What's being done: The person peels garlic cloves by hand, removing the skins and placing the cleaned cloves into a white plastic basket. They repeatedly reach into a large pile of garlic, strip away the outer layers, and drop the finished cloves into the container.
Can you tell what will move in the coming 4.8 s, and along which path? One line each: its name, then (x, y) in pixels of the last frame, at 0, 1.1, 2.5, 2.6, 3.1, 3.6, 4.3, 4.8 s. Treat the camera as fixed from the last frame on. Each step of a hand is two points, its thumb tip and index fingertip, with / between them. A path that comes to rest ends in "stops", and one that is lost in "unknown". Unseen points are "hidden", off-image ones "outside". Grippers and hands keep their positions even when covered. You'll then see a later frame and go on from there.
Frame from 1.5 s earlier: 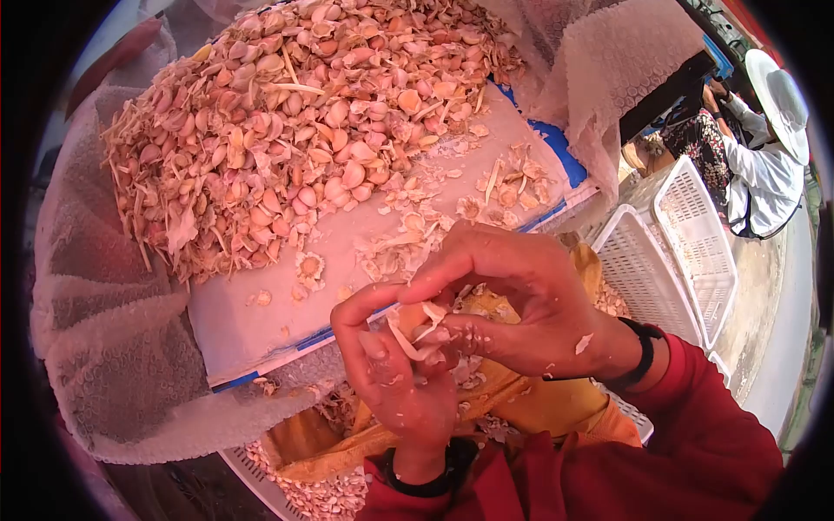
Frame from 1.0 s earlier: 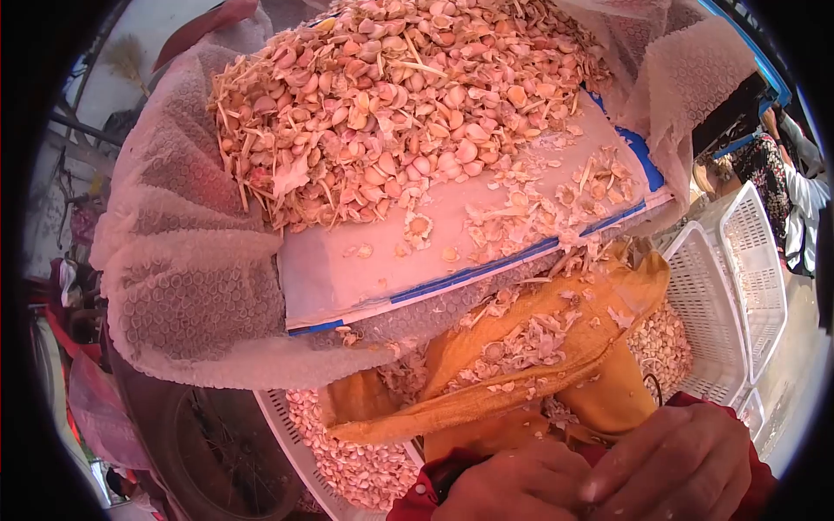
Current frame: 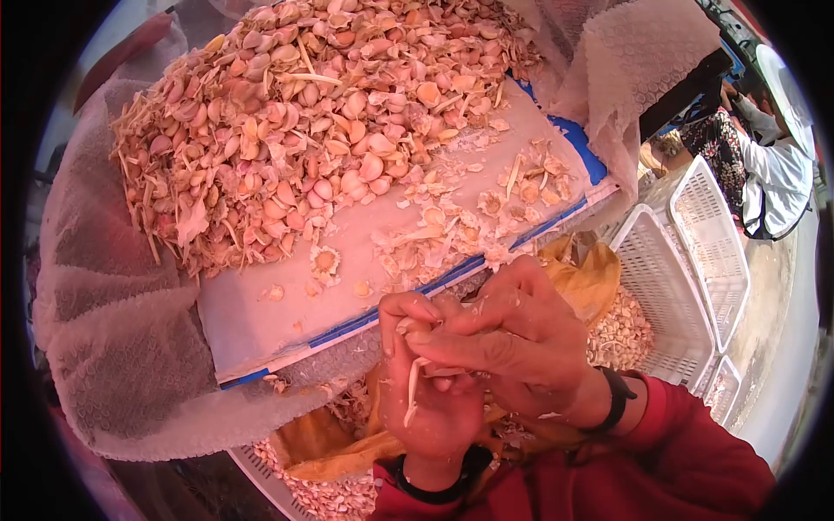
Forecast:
handful of garlic cloves: (440, 378) (392, 339) (415, 321) (419, 321) (416, 317) (412, 315) (428, 308) (407, 318)
plump pink garlic clove: hidden (464, 108) (516, 202) (533, 200) hidden hidden (476, 287) hidden
left hand: (385, 332)/(419, 321) (360, 298)/(379, 328) (387, 283)/(409, 290) (388, 283)/(411, 295) (390, 279)/(411, 294) (388, 280)/(408, 293) (392, 279)/(423, 286) (396, 281)/(412, 303)
right hand: (453, 361)/(429, 348) (477, 120)/(472, 99) (559, 210)/(507, 208) (570, 205)/(516, 195) (690, 504)/(678, 505) (652, 485)/(646, 473) (472, 303)/(467, 289) (451, 178)/(427, 168)

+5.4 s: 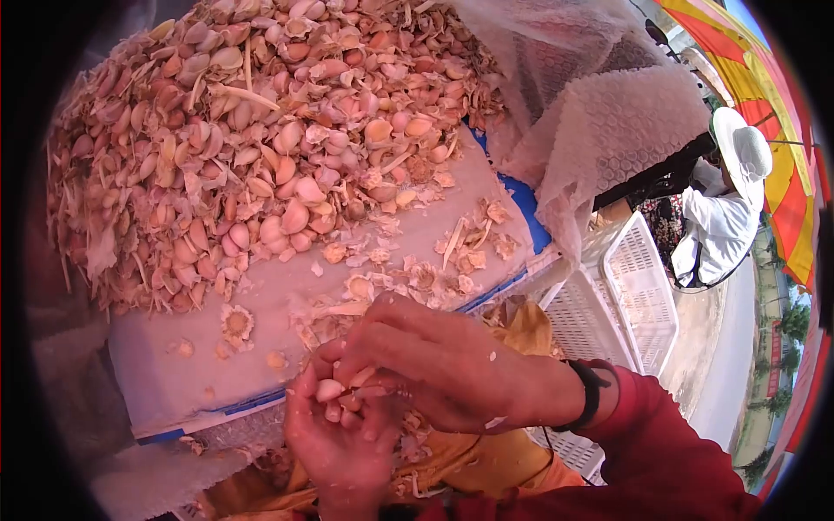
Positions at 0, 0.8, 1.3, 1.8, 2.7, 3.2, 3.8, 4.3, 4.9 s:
handful of garlic cloves: (339, 401) (335, 412) (348, 419) (342, 411) (328, 414) (329, 405) (354, 421) (375, 420) (388, 417)
pale pink garlic clove: hidden hidden hidden hidden (456, 150) (447, 166) hidden hidden (394, 415)
left hand: (305, 366)/(336, 375) (312, 366)/(330, 399) (327, 372)/(343, 409) (324, 362)/(340, 400) (303, 369)/(326, 402) (304, 360)/(327, 395) (330, 373)/(352, 409) (352, 372)/(374, 411) (362, 369)/(391, 402)
right hand: (382, 379)/(358, 364) (463, 268)/(446, 269) outside (594, 325)/(590, 319) (472, 277)/(466, 265) (454, 167)/(440, 153) (685, 483)/(644, 488) (632, 490)/(578, 495) (575, 278)/(503, 248)

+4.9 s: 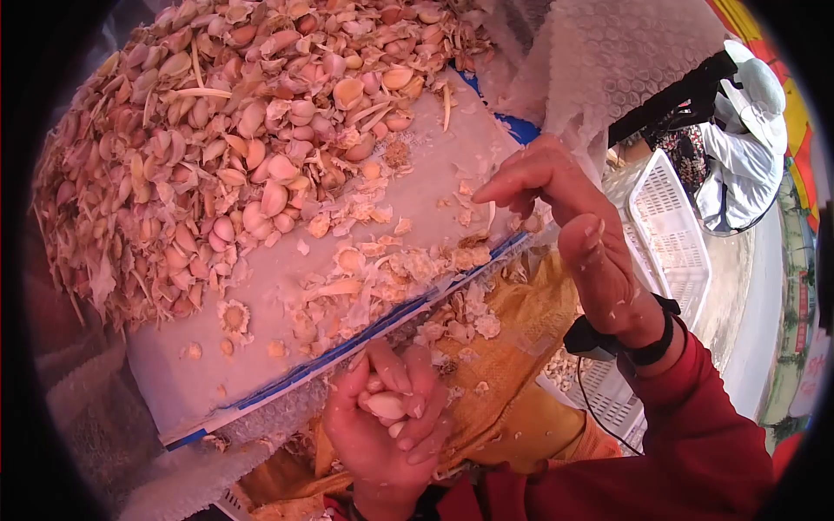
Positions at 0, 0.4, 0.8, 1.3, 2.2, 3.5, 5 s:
handful of garlic cloves: (383, 405) (366, 476) outside (364, 465) (370, 430) (356, 399) (440, 364)
pale pink garlic clove: (383, 405) (375, 427) (369, 446) (361, 470) (370, 433) (356, 400) (444, 362)
loose garlic skins: (378, 274) (359, 304) (352, 408) hidden hidden hidden hidden
left hand: (354, 352)/(384, 388) (319, 475)/(357, 508) (306, 493)/outside (321, 417)/(353, 460) (328, 381)/(357, 418) (324, 347)/(347, 383) (387, 308)/(445, 306)
right hand: (583, 232)/(492, 197) (392, 291)/(343, 238) (433, 439)/(395, 417) (385, 152)/(348, 143) (555, 328)/(419, 337) (442, 91)/(429, 76) (601, 390)/(563, 355)

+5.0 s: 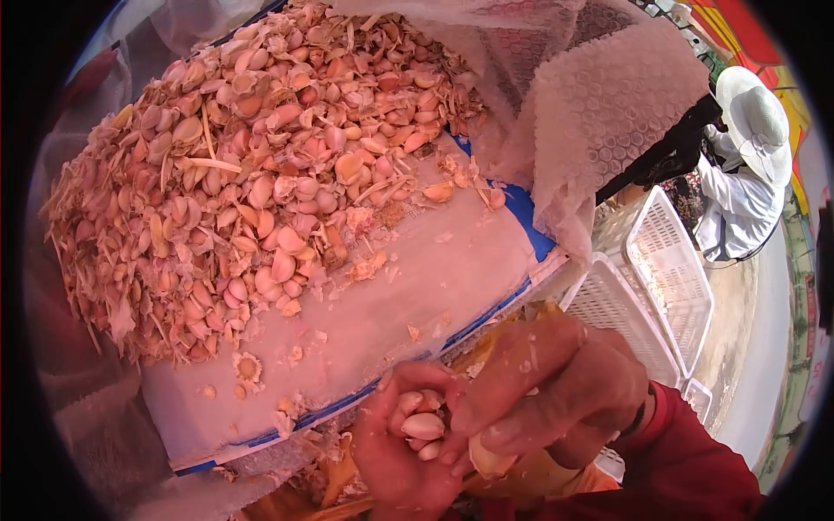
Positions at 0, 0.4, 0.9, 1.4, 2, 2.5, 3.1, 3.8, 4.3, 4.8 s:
handful of garlic cloves: (422, 425) (390, 409) (389, 418) (396, 406) (393, 411) (388, 423) (383, 426) (380, 428) (384, 418) (421, 468)
large cream garlic clove: (490, 456) (380, 402) (378, 411) (386, 403) (383, 408) (377, 415) (372, 419) (368, 421) (376, 415) (414, 464)
pink garlic clove: (494, 198) (498, 204) (524, 226) (491, 349) (451, 331) (429, 321) stops
orange-skinned garlic clove: (438, 193) (438, 193) (438, 193) (438, 193) (442, 197) hidden hidden hidden (424, 376) (409, 431)
left hand: (380, 377)/(427, 380) (362, 362)/(389, 383) (361, 367)/(383, 394) (365, 364)/(391, 376) (360, 366)/(390, 382) (360, 373)/(384, 391) (354, 378)/(379, 397) (349, 378)/(376, 399) (347, 380)/(383, 378) (367, 418)/(398, 428)
right hand: (520, 466)/(490, 442) (498, 205)/(494, 188) (544, 207)/(516, 228) (489, 365)/(464, 319) (462, 201)/(449, 187) (460, 198)/(442, 182) unknown

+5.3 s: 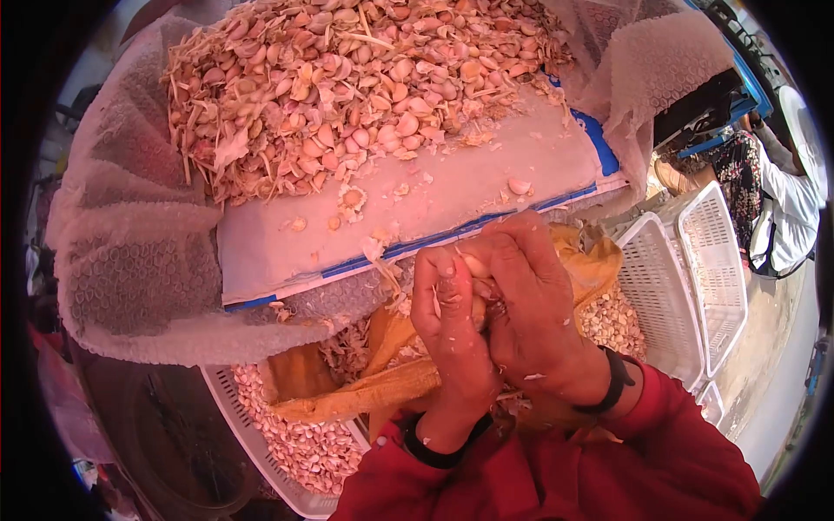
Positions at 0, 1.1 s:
left hand: (449, 260)/(474, 273) (241, 435)/(252, 421)
right hand: (482, 279)/(469, 246) (277, 452)/(248, 433)

